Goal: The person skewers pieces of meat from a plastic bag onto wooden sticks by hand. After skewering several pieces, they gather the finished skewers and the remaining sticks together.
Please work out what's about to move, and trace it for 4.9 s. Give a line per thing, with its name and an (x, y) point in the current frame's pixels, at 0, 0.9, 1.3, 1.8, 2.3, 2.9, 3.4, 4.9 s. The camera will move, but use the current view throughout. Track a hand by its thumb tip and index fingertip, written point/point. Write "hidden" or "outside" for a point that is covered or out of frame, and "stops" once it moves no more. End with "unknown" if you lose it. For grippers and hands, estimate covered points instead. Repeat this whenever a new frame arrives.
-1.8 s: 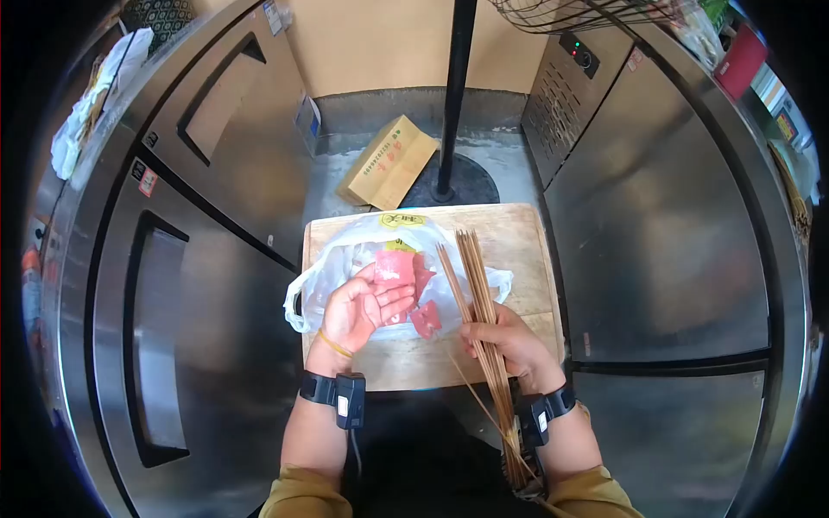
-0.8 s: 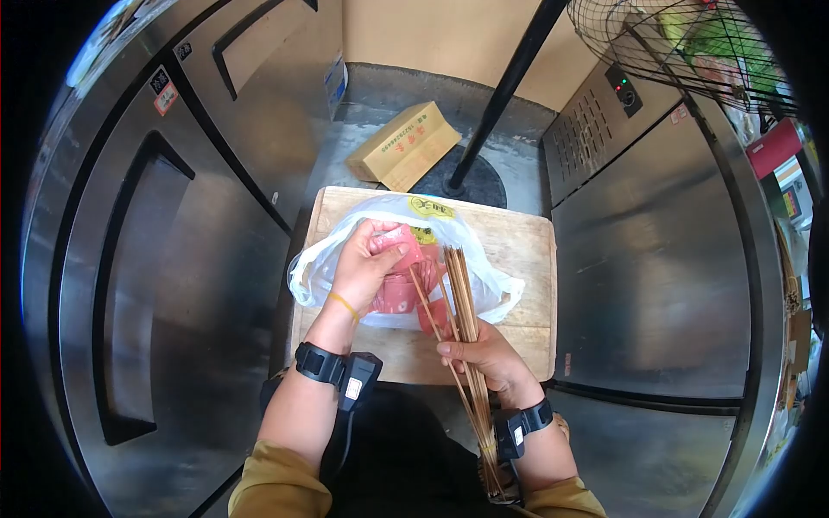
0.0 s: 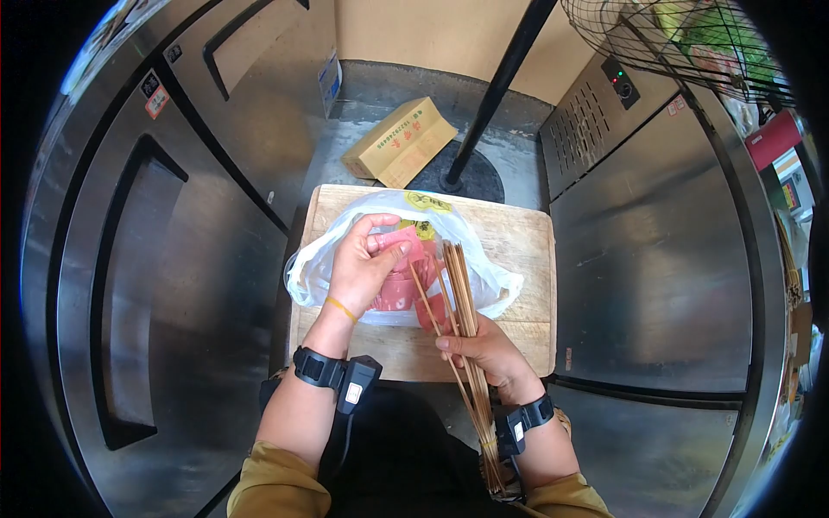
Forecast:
bundle of wooden skewers: (470, 352) (476, 350) (477, 350) (480, 350) (486, 355) (492, 354) (493, 349) (468, 353)
pink meat slice: (400, 245) (423, 264) (422, 263) (430, 271) (449, 304) (443, 305) (442, 307) hidden
wooden skewer with meat: (449, 360) (458, 361) (459, 361) (464, 364) (472, 377) (464, 384) (469, 378) hidden
left hand: (406, 248)/(401, 221) (415, 260)/(422, 257) (416, 257)/(421, 247) (425, 269)/(429, 258) (444, 303)/(449, 291) (441, 306)/(439, 289) (424, 254)/(416, 239) (386, 238)/(378, 234)
right hand: (437, 341)/(444, 327) (444, 338)/(452, 326) (445, 337)/(454, 327) (449, 338)/(458, 327) (455, 339)/(457, 321) (477, 334)/(472, 327) (478, 326)/(473, 326) (438, 340)/(442, 326)

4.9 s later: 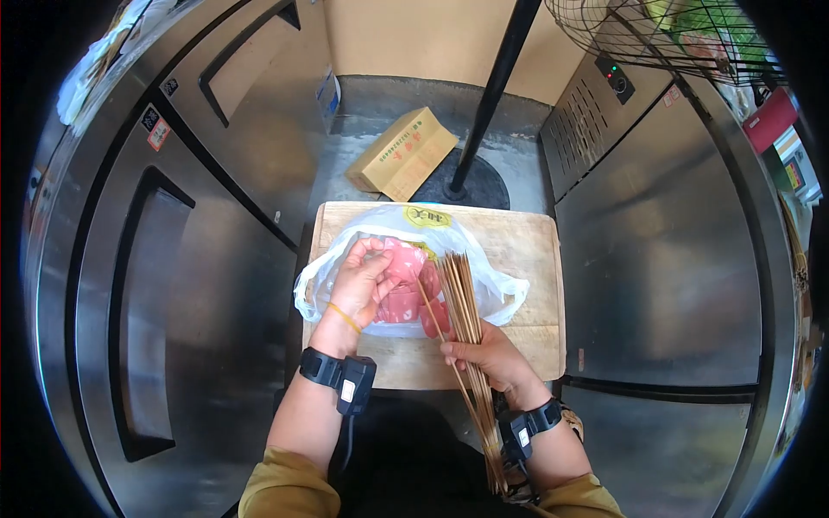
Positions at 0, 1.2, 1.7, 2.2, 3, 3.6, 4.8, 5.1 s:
bundle of wooden skewers: (474, 360) (464, 359) (464, 359) (468, 357) (468, 357) (487, 367) (489, 361) (491, 361)
pink meat slice: (403, 262) (392, 254) (403, 262) (411, 269) (416, 274) (450, 317) (447, 317) (443, 318)
wooden skewer with meat: (455, 368) (445, 367) (447, 366) (451, 366) (452, 365) (473, 386) (468, 377) (467, 379)
left hand: (389, 253)/(381, 248) (392, 249)/(395, 237) (404, 259)/(412, 253) (408, 258)/(412, 245) (405, 259)/(415, 252) (451, 315)/(456, 303) (405, 303)/(410, 287) (396, 293)/(397, 287)
right hand: (444, 348)/(447, 335) (434, 346)/(437, 338) (438, 345)/(438, 332) (441, 347)/(442, 334) (441, 344)/(442, 328) (459, 350)/(457, 333) (471, 342)/(465, 319) (471, 344)/(467, 320)

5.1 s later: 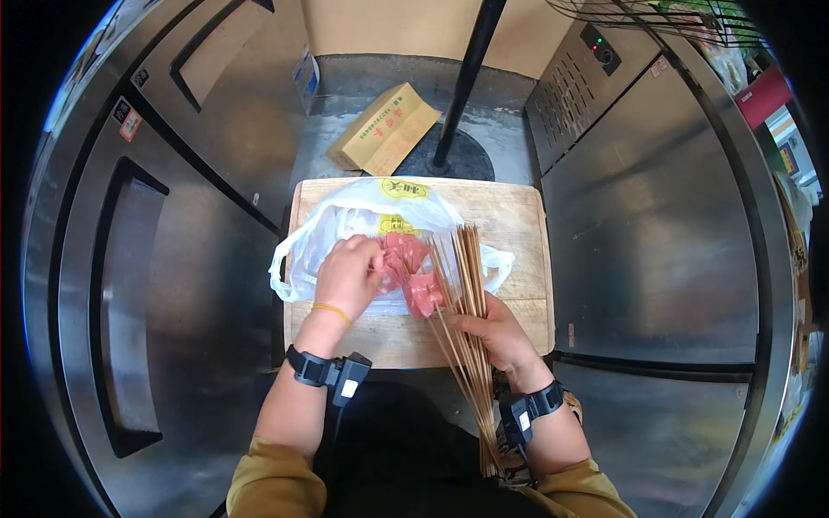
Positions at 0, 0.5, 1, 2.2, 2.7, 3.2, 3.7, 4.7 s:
bundle of wooden skewers: (475, 337) (459, 338) stops
pink meat slice: (382, 263) (358, 231) (371, 229) (376, 237) (384, 238) (400, 249) (398, 251) (397, 258)
left hand: (374, 268)/(375, 262) (368, 235)/(362, 214) (378, 241)/(372, 208) (377, 237)/(375, 224) (385, 240)/(388, 227) (397, 251)/(400, 241) (396, 252)/(390, 241) (393, 247)/(403, 244)
right hand: (453, 319)/(448, 294) (434, 319)/(431, 298) (421, 326)/(419, 297) (423, 325)/(432, 307) stops

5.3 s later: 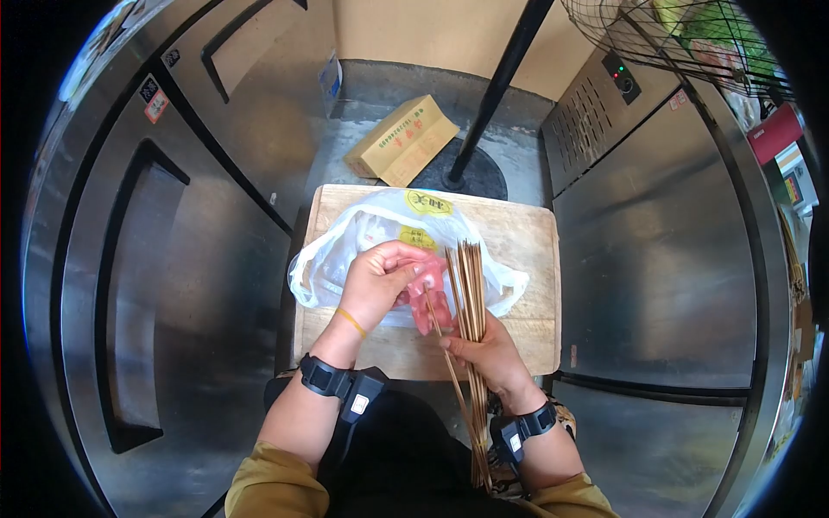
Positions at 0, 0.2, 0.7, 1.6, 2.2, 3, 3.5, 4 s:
bundle of wooden skewers: (474, 352) (481, 352) (486, 356) (542, 371) (501, 375) (483, 365) stops
pink meat slice: (426, 277) (442, 303) (456, 307) (471, 335) (461, 332) (443, 324) stops
pink meat slice: hidden hidden hidden hidden (402, 271) (413, 262) (410, 253) (420, 254)
wooden skewer with meat: (451, 366) (458, 373) (469, 378) (496, 397) (476, 391) hidden hidden hidden
left hand: (423, 266)/(428, 260) (442, 294)/(447, 289) (451, 299)/(456, 281) (401, 291)/(402, 269) (410, 281)/(403, 276) (420, 258)/(422, 248) (405, 253)/(403, 247) (418, 259)/(419, 246)
right hand: (442, 338)/(451, 317) (449, 337)/(455, 312) (459, 335)/(465, 312) (540, 334)/(528, 346) (486, 353)/(485, 348) (462, 348)/(454, 324) (452, 348)/(446, 320) (448, 349)/(455, 340)

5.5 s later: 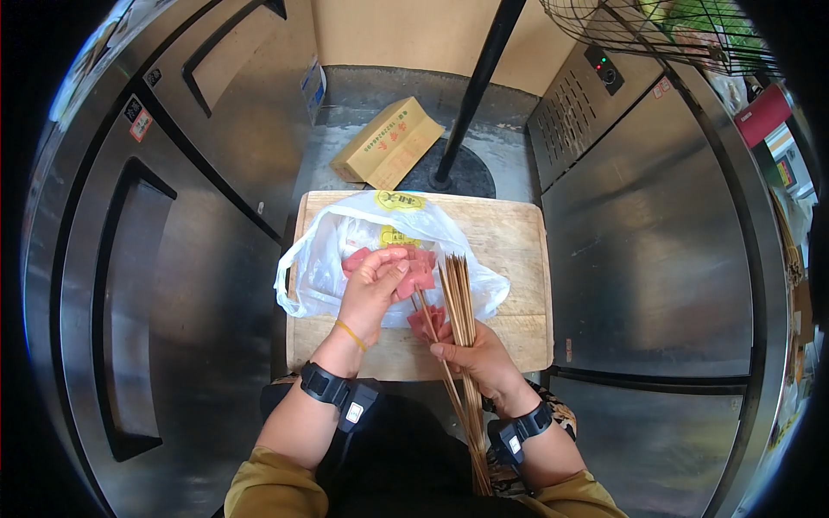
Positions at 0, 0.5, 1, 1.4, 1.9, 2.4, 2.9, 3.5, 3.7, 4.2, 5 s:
bundle of wooden skewers: (466, 363) (469, 362) (482, 364) (483, 372) (493, 378) (488, 390) (480, 395) (491, 388) (493, 382) (480, 375) (473, 375)
pink meat slice: (414, 272) (426, 299) (429, 315) (419, 334) (419, 334) (419, 334) (417, 338) (419, 340) (420, 339) (413, 336) (413, 335)
pink meat slice: hidden hidden hidden hidden hidden hidden (377, 289) (415, 282) (416, 272) (408, 270) (406, 272)
wooden skewer with meat: (447, 370) (451, 379) (455, 392) (450, 395) (450, 395) (450, 395) (450, 397) (445, 398) (446, 395) hidden hidden
left hand: (406, 262)/(411, 255) (424, 287)/(427, 278) (429, 311)/(424, 300) (386, 291)/(382, 270) (376, 285)/(385, 268) (378, 281)/(385, 275) (374, 293)/(373, 290) (406, 287)/(402, 264) (411, 277)/(409, 260) (407, 276)/(406, 261) (401, 269)/(405, 259)
right hand: (435, 347)/(442, 336) (439, 348)/(437, 327) (465, 343)/(463, 331) (466, 350)/(466, 337) (481, 355)/(476, 338) (464, 362)/(471, 352) (455, 363)/(452, 346) (465, 357)/(464, 341) (466, 354)/(471, 345) (455, 358)/(454, 342) (442, 356)/(450, 345)

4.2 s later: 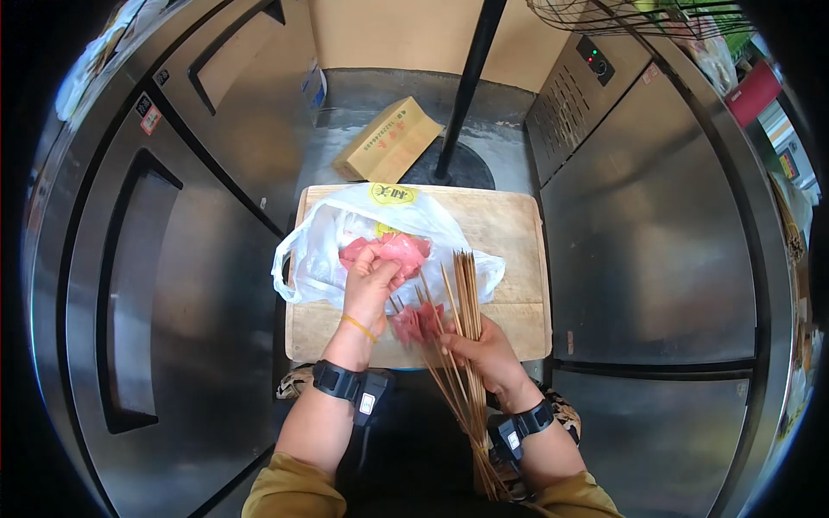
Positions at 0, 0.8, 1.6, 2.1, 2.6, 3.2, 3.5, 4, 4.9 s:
pink meat slice: (399, 255) (396, 255) (404, 269) (412, 272) (430, 297) (423, 315) (417, 317) stops
pink meat slice: hidden hidden hidden hidden hidden hidden (364, 254) (368, 252) (403, 252)
left hand: (399, 261)/(398, 247) (391, 252)/(395, 242) (399, 262)/(404, 256) (405, 261)/(409, 252) (427, 293)/(431, 283) (412, 296)/(407, 278) (367, 279)/(367, 259) (362, 273)/(365, 264) (402, 267)/(399, 250)

